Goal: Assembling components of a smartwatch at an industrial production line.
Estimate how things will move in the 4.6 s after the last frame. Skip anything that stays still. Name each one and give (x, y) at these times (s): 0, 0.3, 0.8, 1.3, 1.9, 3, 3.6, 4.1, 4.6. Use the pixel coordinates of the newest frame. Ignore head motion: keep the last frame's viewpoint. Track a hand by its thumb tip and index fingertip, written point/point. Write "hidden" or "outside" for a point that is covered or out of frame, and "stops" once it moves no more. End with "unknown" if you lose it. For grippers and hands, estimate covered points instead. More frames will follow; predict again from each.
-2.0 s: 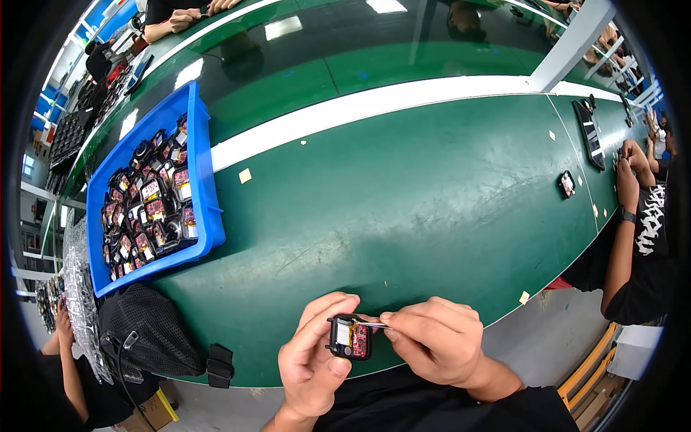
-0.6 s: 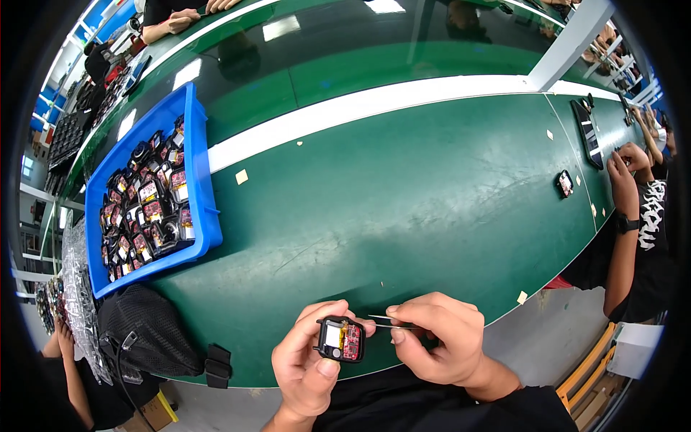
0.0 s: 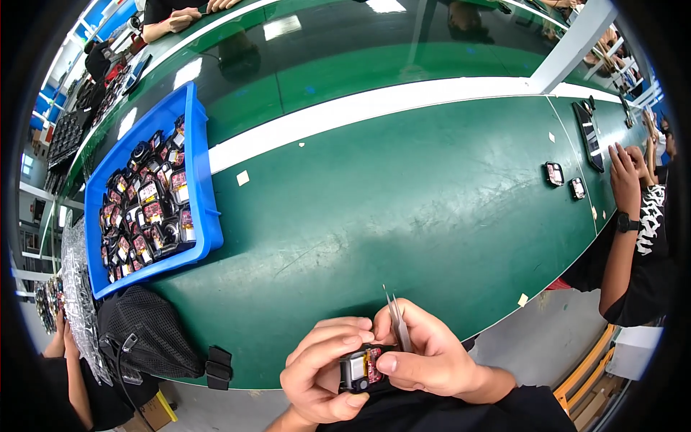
metal tweezers: (398, 322) (402, 322) (414, 316) (498, 257) (548, 208) (424, 316) (441, 320) (427, 319) (381, 332)
open black smartwatch case: (364, 368) (364, 371) (376, 371) (332, 399) hidden hidden hidden hidden hidden
open black smartwatch case: (554, 174) (554, 174) (554, 174) (554, 174) (544, 187) (397, 317) (390, 341) (367, 359) (351, 350)
left hand: (366, 398)/(350, 332) (378, 398)/(362, 339) (389, 398)/(370, 344) outside/(302, 368) (160, 274)/(137, 255) (397, 337)/(389, 294) (399, 359)/(374, 325) (393, 388)/(357, 329) (375, 380)/(333, 311)
right hand: (381, 361)/(380, 332) (380, 360)/(380, 339) (381, 357)/(401, 337) (514, 231)/(527, 207) (536, 202)/(549, 195) (409, 315)/(416, 277) (400, 339)/(405, 304) (390, 350)/(402, 302) (389, 328)/(392, 319)

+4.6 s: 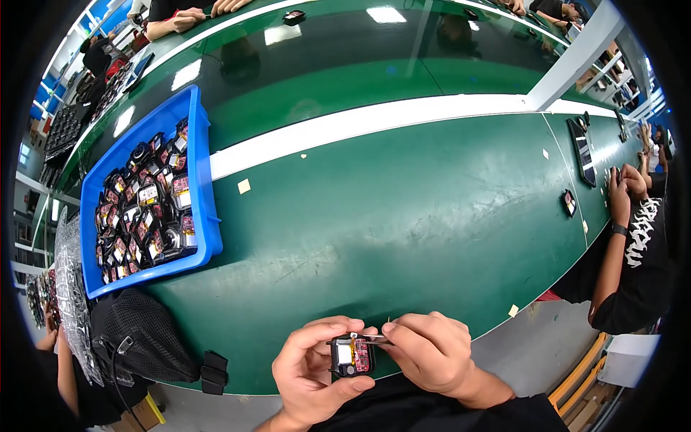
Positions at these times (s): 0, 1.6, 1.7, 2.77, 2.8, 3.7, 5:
metal tweezers: (377, 340) (382, 339) (382, 339) (408, 327) (410, 326) (457, 285) (392, 394)
open black smartwatch case: (352, 356) (364, 355) (365, 353) (274, 359) (251, 358) hidden hidden
open black smartwatch case: (568, 202) (568, 202) (568, 202) (568, 202) (568, 202) (568, 202) (356, 352)
left hand: (372, 386)/(331, 320) (384, 378)/(350, 322) (385, 378)/(352, 321) (320, 392)/(264, 321) (290, 390)/(228, 316) (230, 319)/(204, 298) (371, 346)/(363, 319)
right hand: (384, 336)/(388, 328) (387, 341)/(394, 330) (387, 341)/(394, 329) (393, 334)/(394, 326) (396, 332)/(400, 323) (454, 287)/(469, 271) (378, 363)/(378, 341)

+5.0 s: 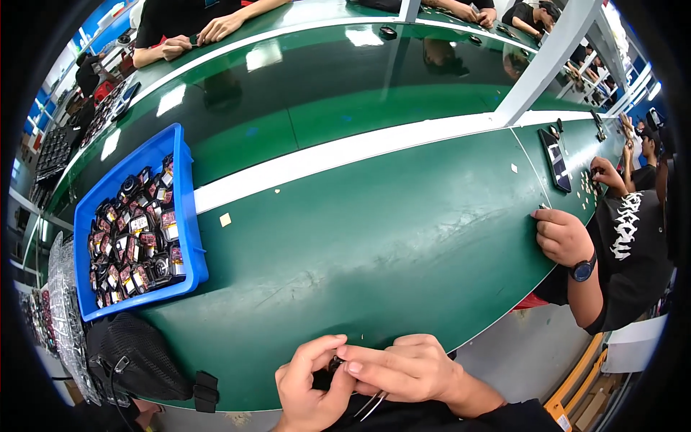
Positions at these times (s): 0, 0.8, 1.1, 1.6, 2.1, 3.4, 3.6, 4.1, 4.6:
metal tweezers: (371, 405) (392, 377) (369, 359) (358, 353) stops
open black smartwatch case: (334, 367) (348, 377) (326, 362) (331, 363) (339, 365) stops
left hand: (348, 361)/(338, 337) (339, 401)/(347, 337) (328, 390)/(316, 335) (336, 396)/(320, 336) (345, 396)/(328, 338) (343, 394)/(328, 337) (344, 392)/(329, 335) (342, 389)/(326, 333) (344, 385)/(328, 332)
right hand: (357, 377)/(353, 356) (369, 403)/(378, 346) (367, 362)/(366, 342) (360, 357)/(373, 342) (367, 355)/(374, 345) (369, 356)/(369, 341) (369, 355)/(371, 341) stops

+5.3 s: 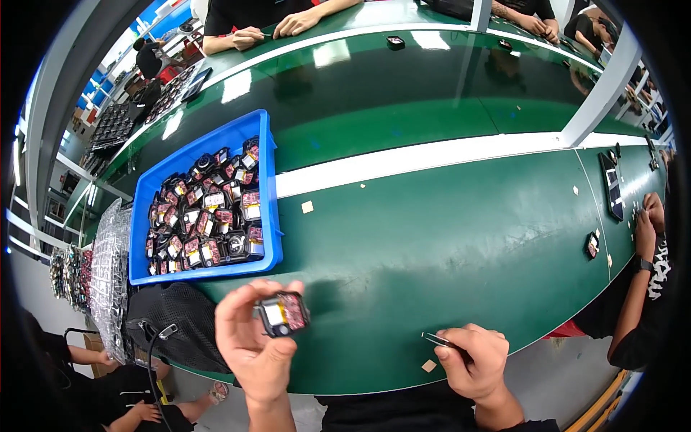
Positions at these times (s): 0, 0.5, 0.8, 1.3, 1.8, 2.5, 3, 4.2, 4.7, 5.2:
metal tweezers: (445, 342) (453, 342) (453, 352) (451, 370) (449, 388) (407, 355) (409, 358) (410, 354) (408, 352) (407, 349)
open black smartwatch case: (283, 313) (228, 221) stops
open black smartwatch case: (592, 245) (592, 245) (592, 245) (550, 267) (408, 365) (396, 365) hidden (397, 361) stops
left hand: (289, 347)/(253, 286) (244, 271)/(213, 241) (372, 367)/(356, 330) (404, 373)/(398, 345) (422, 394)/(402, 334) (407, 393)/(389, 340) unknown
right hand: (434, 345)/(443, 336) (438, 344)/(447, 334) (528, 293)/(541, 274) (535, 277)/(550, 268) (407, 392)/(431, 356) (414, 358)/(420, 347) (416, 358)/(422, 350) (418, 354)/(422, 346) stops

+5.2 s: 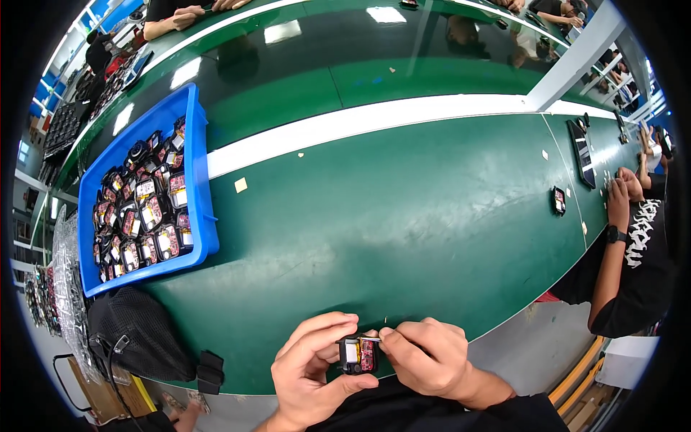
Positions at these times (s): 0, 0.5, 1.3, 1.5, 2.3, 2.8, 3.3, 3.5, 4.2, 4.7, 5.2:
metal tweezers: (373, 338) (372, 340) (417, 342) (419, 339) (413, 332) (440, 323) (465, 314) (453, 316) (410, 323) (377, 326) (374, 328)
open black smartwatch case: (358, 354) (359, 356) (369, 380) (371, 379) (150, 251) hidden hidden hidden hidden hidden hidden
open black smartwatch case: (558, 201) (558, 201) (558, 201) (558, 201) (558, 201) (558, 204) (432, 306) (383, 348) (359, 364) (354, 341) (356, 342)
left hand: (378, 384)/(346, 324) (378, 382)/(342, 324) (391, 403)/(370, 359) (393, 405)/(372, 360) (162, 260)/(132, 229) (152, 256)/(110, 232) (381, 363)/(353, 301) (383, 380)/(356, 296) (356, 379)/(368, 326) (359, 367)/(337, 304) (365, 364)/(341, 311)
right hand: (389, 341)/(385, 332) (387, 342)/(385, 333) (382, 364)/(369, 348) (384, 366)/(372, 353) (388, 347)/(379, 337) (550, 215)/(564, 205) (424, 330)/(450, 283) (384, 377)/(406, 321) (378, 359)/(372, 357) (376, 335)/(376, 316) (383, 330)/(383, 322)

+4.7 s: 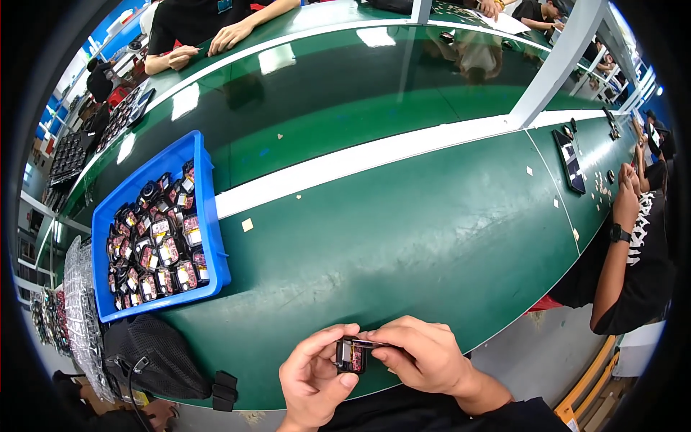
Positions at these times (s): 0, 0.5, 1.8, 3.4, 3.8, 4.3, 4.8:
metal tweezers: (373, 343) (371, 345) (366, 340) hidden (488, 281) (405, 368) (366, 340)
open black smartwatch case: hidden hidden (548, 212) (549, 218) (495, 259) (387, 375) (355, 357)
left hand: (356, 377)/(336, 326) (363, 376)/(340, 331) (361, 376)/(336, 329) (174, 285)/(168, 276) (251, 327)/(233, 304) (366, 382)/(349, 332) (356, 380)/(335, 327)
right hand: (373, 351)/(371, 334) (379, 347)/(378, 340) (378, 344)/(378, 337) (536, 234)/(546, 226) (475, 276)/(486, 268) (374, 375)/(383, 350) (378, 347)/(376, 331)

